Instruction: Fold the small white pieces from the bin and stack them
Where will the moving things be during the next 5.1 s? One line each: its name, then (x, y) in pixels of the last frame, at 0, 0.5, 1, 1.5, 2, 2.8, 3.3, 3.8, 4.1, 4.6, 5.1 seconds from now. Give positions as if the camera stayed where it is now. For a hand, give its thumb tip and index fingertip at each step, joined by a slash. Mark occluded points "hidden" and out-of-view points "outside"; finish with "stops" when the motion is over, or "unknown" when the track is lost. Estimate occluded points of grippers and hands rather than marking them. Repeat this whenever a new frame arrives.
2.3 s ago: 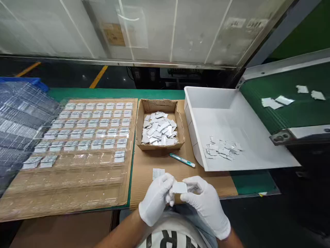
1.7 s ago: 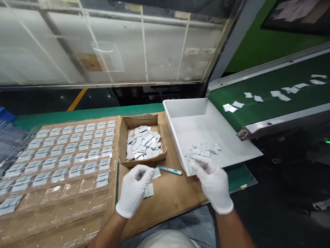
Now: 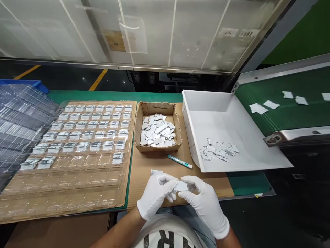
small white rectangular piece: (181, 186) (181, 186) (181, 187) (181, 188) (186, 191) (187, 202) (186, 196) (183, 192) stops
left hand: (180, 180)/(179, 186) (178, 178)/(178, 187) (178, 179)/(178, 187) (178, 180)/(178, 187) (187, 186)/(184, 196) (184, 197)/(188, 199) (186, 195)/(189, 196) (182, 191)/(187, 190) (180, 190)/(186, 190) (178, 194)/(185, 190) (178, 193)/(184, 188)
right hand: (179, 191)/(180, 180) (179, 192)/(180, 181) (179, 193)/(179, 183) (179, 193)/(178, 184) (183, 199)/(184, 184) (184, 210)/(186, 196) (183, 201)/(184, 187) (180, 198)/(181, 182) (179, 198)/(181, 183) (178, 200)/(184, 188) (178, 199)/(184, 188)

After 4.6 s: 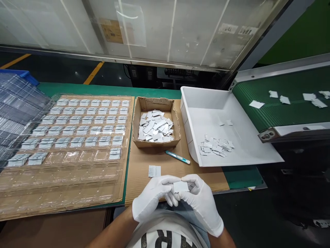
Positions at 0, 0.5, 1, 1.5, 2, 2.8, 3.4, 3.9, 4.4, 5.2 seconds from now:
small white rectangular piece: (181, 187) (181, 185) (179, 176) (178, 176) (179, 176) (179, 174) (179, 174) (180, 175) (184, 183) (183, 177)
left hand: (177, 188)/(183, 184) (177, 187)/(182, 182) (176, 175)/(179, 172) (175, 174)/(178, 170) (176, 173)/(178, 170) (176, 173)/(179, 170) (176, 174)/(178, 168) (181, 175)/(176, 184) (184, 188)/(182, 196) (177, 182)/(185, 180)
right hand: (176, 194)/(182, 182) (177, 193)/(183, 182) (175, 180)/(182, 176) (175, 178)/(182, 177) (176, 177)/(183, 176) (176, 176)/(182, 174) (176, 176)/(182, 174) (180, 176)/(182, 174) (184, 176)/(182, 174) (181, 168)/(180, 170)

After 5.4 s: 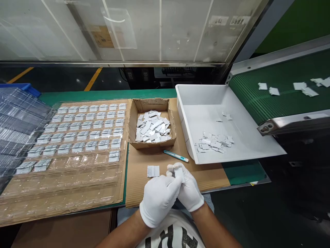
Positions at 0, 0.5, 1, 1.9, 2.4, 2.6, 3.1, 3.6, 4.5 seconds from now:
small white rectangular piece: (179, 174) (172, 172) (172, 173) (170, 193) (160, 170) hidden hidden hidden hidden
stack of white pieces: (153, 171) (153, 171) (153, 171) (153, 171) (155, 171) (156, 171) (156, 173) (153, 173) (158, 185)
left hand: (174, 179)/(179, 177) (172, 173)/(170, 183) (169, 172)/(167, 181) (168, 185)/(167, 203) (154, 173)/(154, 163) (152, 175)/(153, 164) (153, 177)/(156, 166) (152, 174)/(155, 168) (161, 193)/(158, 189)
right hand: (176, 168)/(175, 169) (175, 170)/(175, 177) (174, 172)/(176, 169) (173, 190)/(177, 195) (162, 169)/(159, 165) (161, 170)/(158, 167) (159, 176)/(158, 171) (154, 175)/(156, 173) (161, 190)/(161, 188)

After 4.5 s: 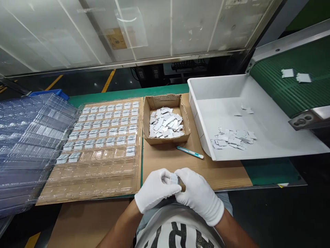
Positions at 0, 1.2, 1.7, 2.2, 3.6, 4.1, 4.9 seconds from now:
stack of white pieces: (174, 180) (180, 178) (174, 168) (180, 164) stops
left hand: (176, 188)/(173, 184) (177, 173)/(178, 189) (174, 170)/(179, 177) (186, 178)/(188, 178) (187, 175)/(188, 173) (189, 174)/(190, 173) (188, 173)/(189, 167)
right hand: (177, 185)/(177, 183) (178, 189)/(176, 176) (177, 187)/(174, 173) (186, 189)/(175, 176) (189, 188)/(173, 176) (188, 185)/(173, 175) (188, 183)/(173, 174)

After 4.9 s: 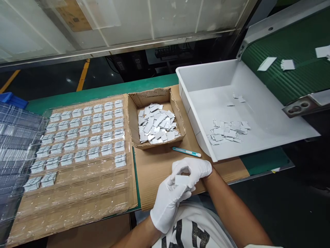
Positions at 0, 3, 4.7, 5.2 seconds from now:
stack of white pieces: (182, 181) (39, 184) hidden (63, 181)
left hand: (188, 181)/(189, 172) (52, 178)/(56, 169) (192, 178)/(191, 177) (192, 178)/(193, 178)
right hand: (190, 193)/(172, 183) (164, 178)/(164, 168) (218, 114)/(218, 111) (210, 127)/(216, 127)

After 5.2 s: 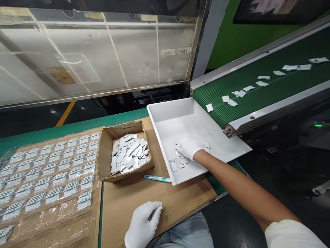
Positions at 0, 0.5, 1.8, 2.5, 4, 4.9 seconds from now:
small white rectangular piece: hidden (179, 154) (154, 226) (157, 222) (156, 229) (159, 240)
left hand: (160, 208)/(162, 208) (157, 206)/(160, 205) (148, 223)/(153, 216) (151, 219)/(154, 232) (148, 226)/(152, 242) (151, 238)/outside
right hand: (177, 151)/(183, 151) (174, 157)/(179, 165) (151, 246)/(151, 211) (160, 228)/(148, 214) (160, 229)/(148, 225) (163, 239)/(150, 236)

